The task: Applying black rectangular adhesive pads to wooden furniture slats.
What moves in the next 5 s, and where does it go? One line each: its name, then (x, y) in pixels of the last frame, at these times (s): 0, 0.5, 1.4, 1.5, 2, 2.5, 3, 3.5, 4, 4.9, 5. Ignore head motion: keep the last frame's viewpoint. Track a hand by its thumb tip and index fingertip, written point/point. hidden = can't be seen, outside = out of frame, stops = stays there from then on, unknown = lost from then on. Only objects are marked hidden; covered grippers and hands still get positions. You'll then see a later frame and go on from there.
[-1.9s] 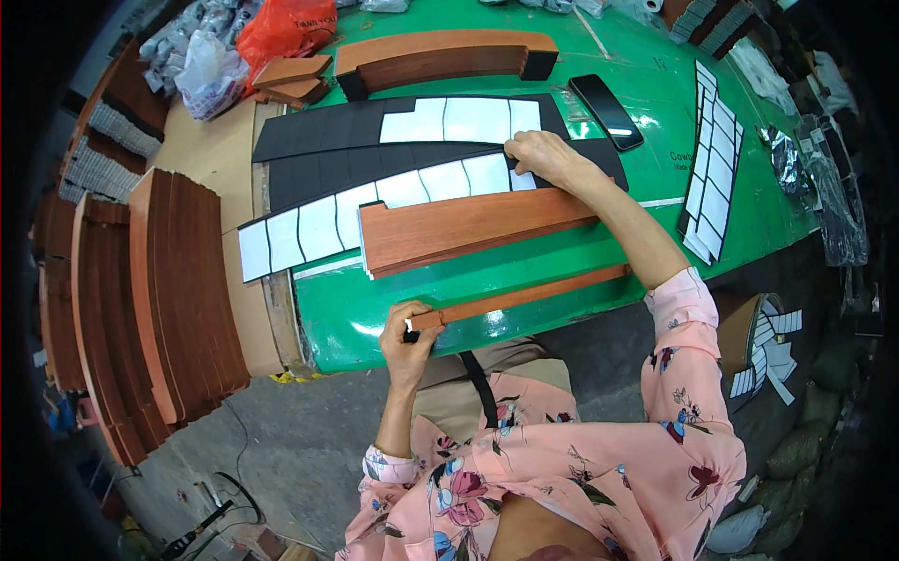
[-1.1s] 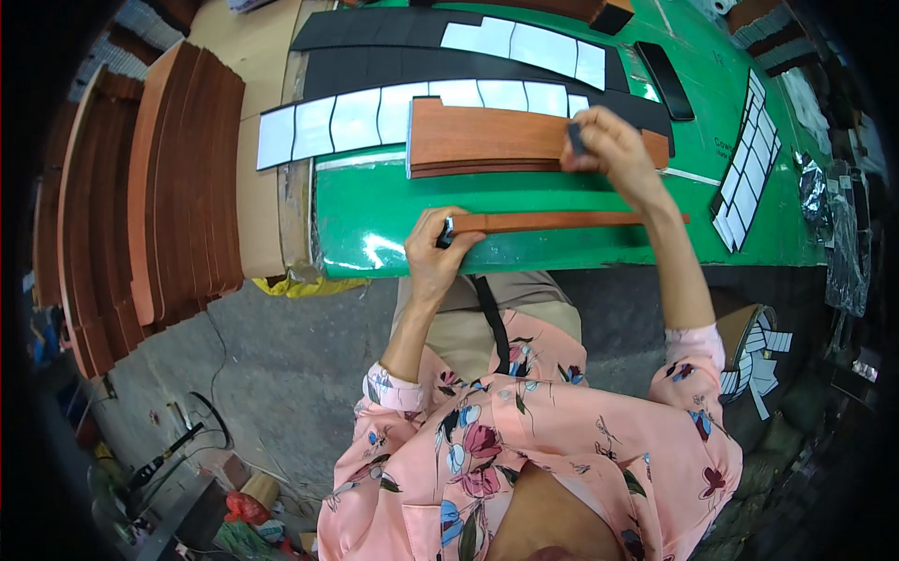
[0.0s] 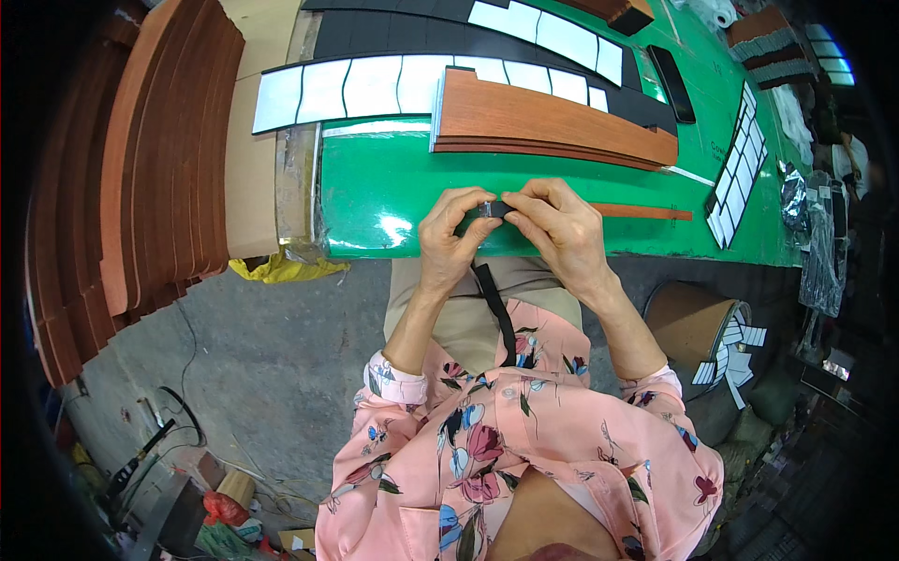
curved wooden slat: (598, 209) (598, 209) (602, 210) (603, 212) (575, 213) (573, 216) (587, 210) (583, 205) (541, 197) (511, 196) (511, 196)
black adhesive pad: (497, 209) (495, 209) (493, 209) (498, 209) (492, 221) (498, 238) (498, 212) (475, 208) (376, 191) stops
black adhesive pad: hidden hidden hidden hidden hidden hidden (491, 0) (550, 46) (576, 98) (613, 203) (611, 203)
left hand: (500, 220)/(490, 197) (499, 220)/(490, 197) (477, 221)/(493, 209) (477, 222)/(495, 208) (488, 228)/(491, 217) (495, 240)/(505, 232) (491, 222)/(498, 208) (457, 220)/(468, 202) (464, 209)/(472, 182) (598, 211)/(597, 196) (597, 210)/(596, 196)
right hand: (512, 220)/(513, 199) (509, 219)/(510, 199) (530, 228)/(522, 209) (534, 230)/(524, 209) (516, 27)/(509, 20) (500, 14)/(496, 12) (496, 3)/(494, 3) (562, 45)/(546, 54) (650, 190)/(641, 176) (623, 211)/(628, 198) (623, 211)/(626, 198)

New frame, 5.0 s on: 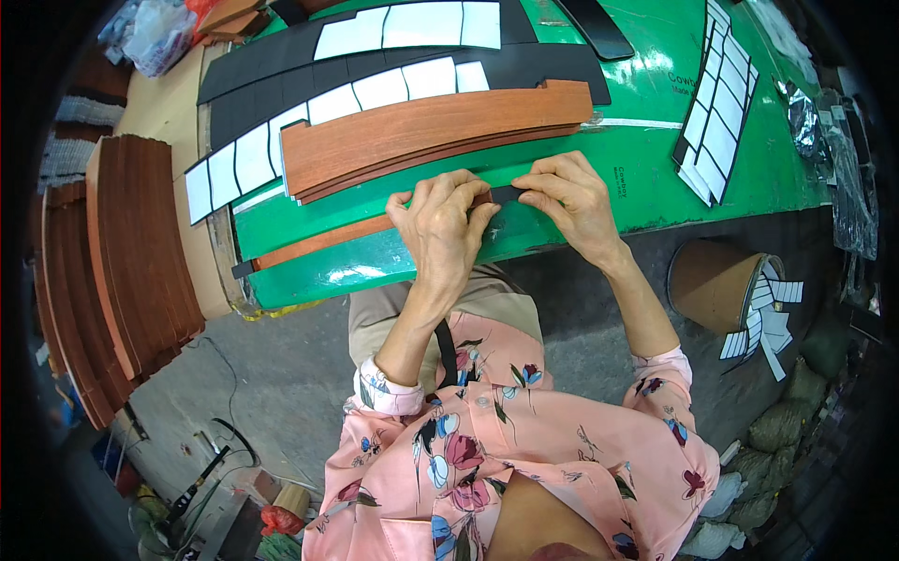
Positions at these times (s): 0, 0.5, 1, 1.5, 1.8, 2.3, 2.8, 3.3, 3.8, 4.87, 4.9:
curved wooden slat: (374, 226) (373, 226) (373, 225) (377, 224) (379, 222) (381, 225) (379, 225) (376, 225) (370, 224) (416, 124) (416, 124)
black adhesive pad: (243, 269) (243, 269) (243, 268) (244, 269) (244, 269) (247, 268) (244, 268) (250, 264) (263, 255) hidden hidden
black adhesive pad: (504, 194) (503, 194) (505, 194) (503, 194) (515, 190) (515, 196) (515, 190) (522, 189) (521, 184) hidden hidden
right hand: (524, 199)/(522, 182) (525, 200)/(520, 182) (524, 200)/(522, 183) (522, 200)/(521, 184) (534, 199)/(529, 175) (527, 206)/(528, 188) (527, 198)/(531, 175) (536, 186)/(534, 172) (536, 178)/(536, 173) (606, 79)/(609, 87) (620, 85)/(617, 90)

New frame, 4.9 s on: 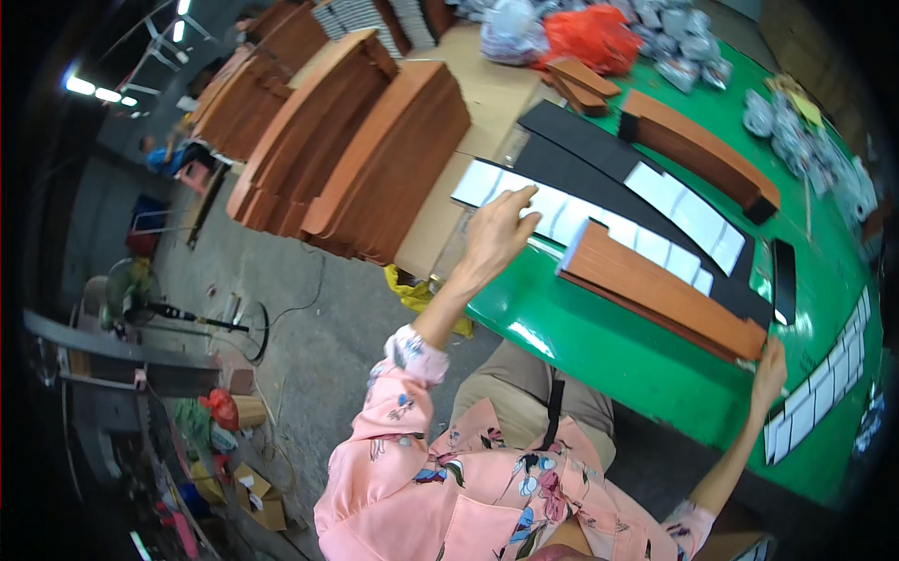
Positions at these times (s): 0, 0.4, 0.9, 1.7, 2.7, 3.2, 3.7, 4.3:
curved wooden slat: (372, 137) (373, 128) (398, 120) (617, 337) (634, 352) (632, 351) (645, 349) (596, 328)
black adhesive pad: hidden hidden hidden hidden hidden (652, 163) (669, 184) (710, 355)
left hand: (533, 217)/(529, 193) (361, 165)/(346, 140) (393, 171)/(371, 137) (540, 329)/(532, 294) (566, 335)/(569, 310) (563, 338)/(571, 314) (568, 332)/(572, 309) (493, 290)/(497, 275)
right hand: (772, 338)/(767, 340) (776, 352)/(767, 346) (743, 344)/(732, 332) (625, 387)/(646, 326) (655, 193)/(654, 186) (657, 170)/(654, 166) (672, 176)/(662, 184) (711, 360)/(708, 346)

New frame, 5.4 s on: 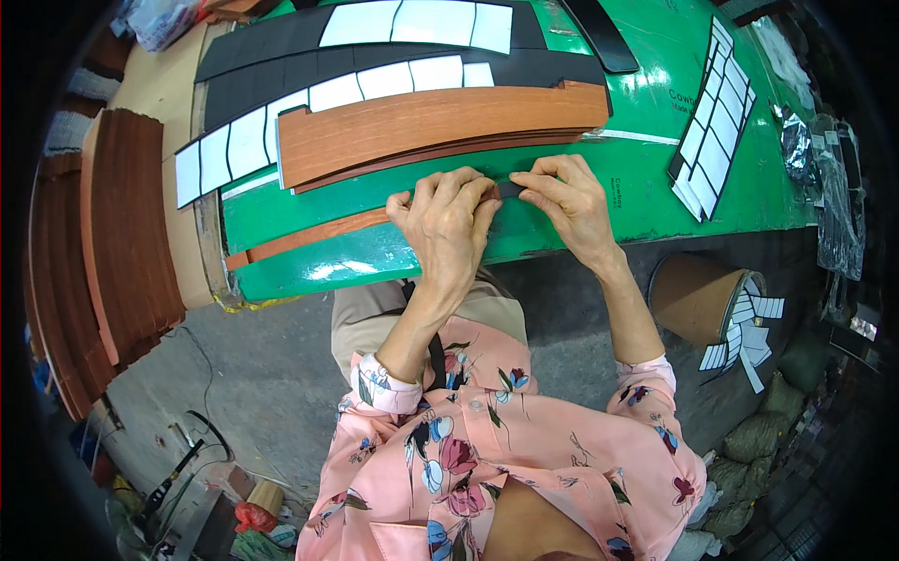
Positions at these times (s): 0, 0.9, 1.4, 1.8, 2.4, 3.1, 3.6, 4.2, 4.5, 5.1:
right hand: (523, 200)/(519, 177) (528, 199)/(526, 171) (539, 196)/(538, 176) stops

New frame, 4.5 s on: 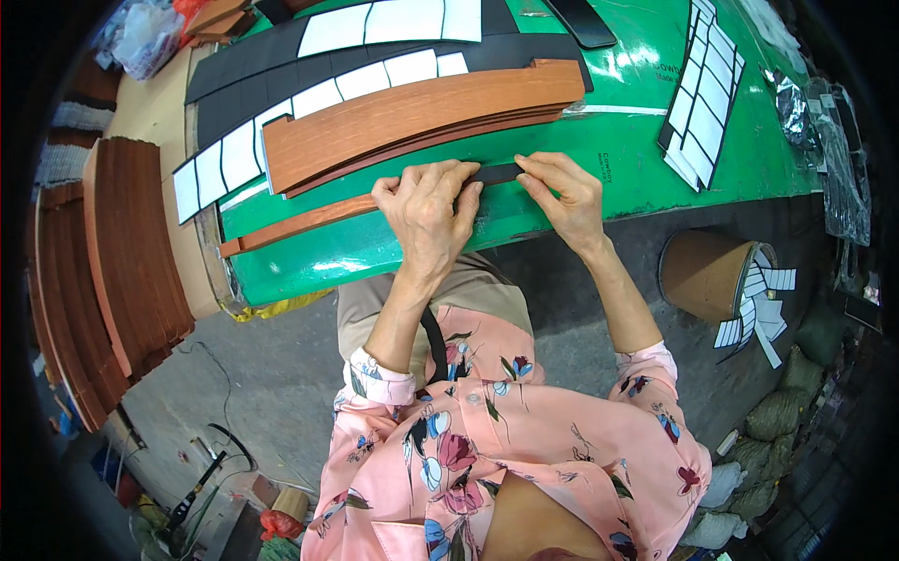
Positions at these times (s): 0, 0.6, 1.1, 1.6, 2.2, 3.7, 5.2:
curved wooden slat: (360, 205) (360, 206) (369, 205) (369, 207) (367, 218) (390, 208) (389, 208)
black adhesive pad: (497, 174) (498, 174) (500, 175) (502, 176) (512, 176) (473, 178) (452, 184)
black adhesive pad: hidden hidden hidden hidden (457, 56) (283, 249) (291, 252)
left hand: (474, 185)/(473, 171) (472, 186)/(476, 166) (470, 193)/(493, 172) (489, 189)/(487, 165) (483, 199)/(489, 170) (302, 254)/(287, 237) (309, 252)/(296, 236)
right hand: (522, 180)/(520, 160) (522, 181)/(519, 159) (506, 201)/(496, 171) (509, 181)/(509, 167) (464, 59)/(462, 51) (293, 254)/(283, 236) (303, 254)/(295, 241)

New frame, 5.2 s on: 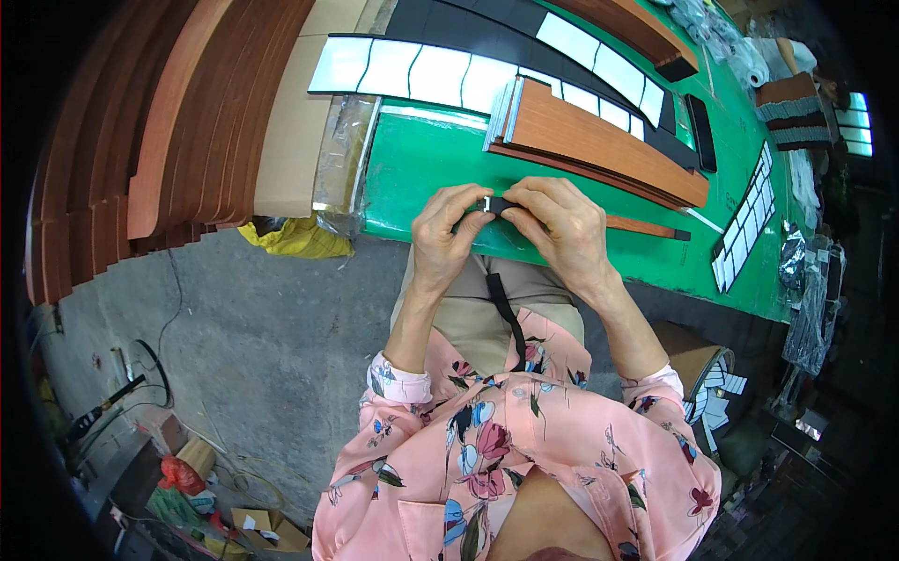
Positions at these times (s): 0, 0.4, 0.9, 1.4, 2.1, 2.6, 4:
curved wooden slat: (612, 222) (622, 225) (619, 222) (621, 226) (683, 53) outside (644, 2)
stack of wooden slats: (604, 149) (604, 149) (604, 149) (604, 149) (604, 149) (604, 149) (600, 207)
left hand: (489, 213)/(486, 191) (486, 212)/(485, 187) (477, 211)/(489, 200) (474, 192)/(461, 183) outside outside (481, 217)/(481, 137)
right hand: (511, 214)/(516, 198) (521, 219)/(524, 193) (524, 223)/(517, 202) (694, 230)/(694, 223) (731, 145)/(727, 134) (690, 69)/(689, 62) (665, 260)/(677, 213)

